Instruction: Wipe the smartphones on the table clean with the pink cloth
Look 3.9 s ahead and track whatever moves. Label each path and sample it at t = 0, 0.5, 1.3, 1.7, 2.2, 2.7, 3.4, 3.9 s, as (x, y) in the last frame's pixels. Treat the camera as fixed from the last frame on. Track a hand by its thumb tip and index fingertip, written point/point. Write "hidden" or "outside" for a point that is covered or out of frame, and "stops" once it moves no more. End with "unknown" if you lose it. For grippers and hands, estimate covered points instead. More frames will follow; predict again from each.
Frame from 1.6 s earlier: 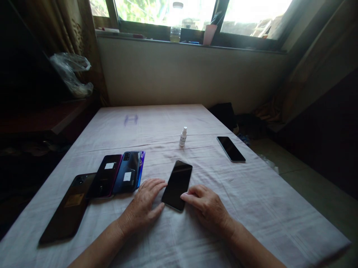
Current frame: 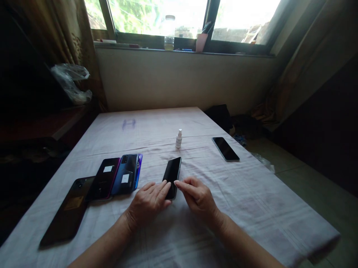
silver smartphone: (172, 176) (161, 174) (165, 176) stops
small pink cloth: (171, 184) (158, 188) (170, 169) hidden hidden hidden hidden hidden
left hand: (170, 200)/(173, 185) (154, 196)/(159, 186) (152, 193)/(158, 184) (155, 192)/(160, 181) (153, 193)/(159, 181) stops
right hand: (184, 189)/(174, 182) (164, 192)/(154, 191) (176, 173)/(167, 169) (179, 170)/(170, 167) (181, 168)/(173, 165) (184, 166)/(175, 160) (184, 165)/(178, 161) (181, 169)/(170, 162)

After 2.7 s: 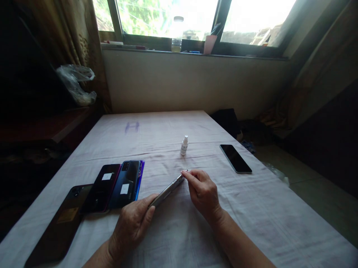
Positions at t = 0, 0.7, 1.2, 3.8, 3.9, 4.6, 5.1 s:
silver smartphone: (168, 191) (169, 190) (168, 189) hidden (170, 198) (167, 205) (166, 207)
right hand: (191, 178)/(181, 171) (190, 176)/(183, 172) (186, 182)/(175, 174) (190, 187)/(180, 182) (190, 187)/(180, 182) (184, 199)/(175, 196) (177, 186)/(172, 188)

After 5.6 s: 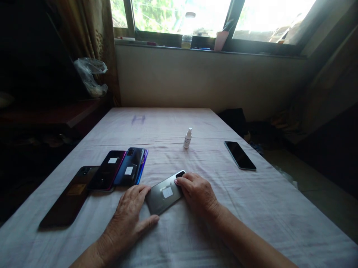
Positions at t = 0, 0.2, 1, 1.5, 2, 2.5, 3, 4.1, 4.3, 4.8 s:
silver smartphone: (166, 194) (166, 194) (166, 198) (168, 196) (173, 190) (173, 188) (173, 189) (172, 194) stops
small pink cloth: (176, 181) hidden hidden hidden hidden (155, 203) (156, 204) hidden hidden hidden
right hand: (181, 182)/(175, 183) (177, 185)/(170, 183) (169, 189)/(165, 186) (160, 194)/(156, 190) (157, 203)/(153, 199) (157, 210)/(152, 209) (158, 210)/(153, 210) (172, 196)/(163, 194) (174, 190)/(167, 189) (179, 188)/(171, 187)

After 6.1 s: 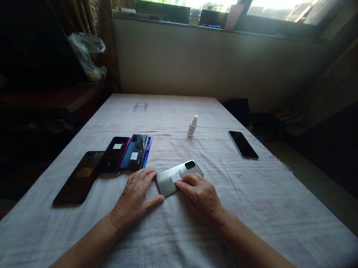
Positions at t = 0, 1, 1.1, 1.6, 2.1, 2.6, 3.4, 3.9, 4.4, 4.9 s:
small pink cloth: (178, 182) (169, 191) (166, 193) (177, 187) (180, 184) (184, 187) (201, 173) (203, 174) hidden hidden
left hand: (160, 195)/(158, 173) (156, 192)/(159, 175) (155, 189)/(159, 175) (155, 188)/(159, 175) (155, 189)/(159, 175) (164, 195)/(160, 173) (162, 195)/(160, 173) (160, 196)/(161, 174) stops
right hand: (185, 186)/(175, 183) (172, 197)/(165, 194) (169, 197)/(163, 197) (183, 191)/(174, 189) (185, 188)/(176, 186) (190, 192)/(180, 189) (206, 181)/(197, 174) (208, 181)/(198, 175) (197, 182)/(187, 178) (208, 179)/(198, 174)

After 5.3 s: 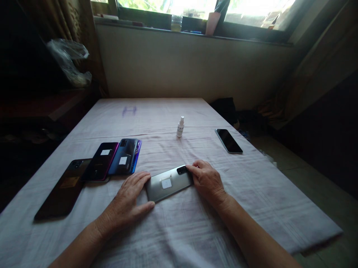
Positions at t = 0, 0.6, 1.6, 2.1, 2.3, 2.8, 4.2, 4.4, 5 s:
right hand: (194, 171)/(185, 168) (189, 173)/(179, 170) (185, 173)/(177, 172) (185, 179)/(177, 177) (182, 176)/(175, 175) (178, 177)/(171, 176) (174, 186)/(166, 185) (169, 184)/(163, 184) (171, 194)/(165, 194)

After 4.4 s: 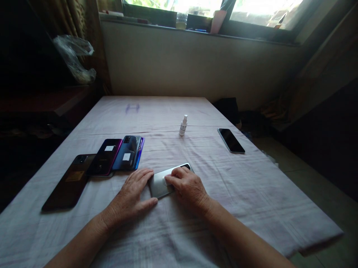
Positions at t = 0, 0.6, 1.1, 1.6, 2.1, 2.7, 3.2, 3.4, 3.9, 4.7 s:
silver smartphone: (171, 180) (171, 180) (172, 181) (175, 179) (176, 175) (171, 170) (173, 169) (173, 168) (172, 168) (178, 160)
small pink cloth: hidden (171, 186) hidden hidden hidden hidden (166, 170) (159, 175) hidden hidden
left hand: (152, 197)/(155, 174) (153, 198)/(155, 174) (153, 197)/(155, 174) (163, 197)/(158, 177) (161, 192)/(159, 179) (154, 183)/(155, 176) (153, 183)/(157, 176) (153, 183)/(156, 176) (152, 181)/(156, 174) (166, 167)/(167, 166)
right hand: (172, 181)/(166, 181) (174, 190)/(168, 190) (205, 182)/(194, 176) (207, 181)/(195, 173) (193, 181)/(180, 174) (198, 162)/(188, 155) (172, 177)/(160, 171) (165, 181)/(155, 175) (187, 170)/(175, 163) (200, 157)/(190, 150)

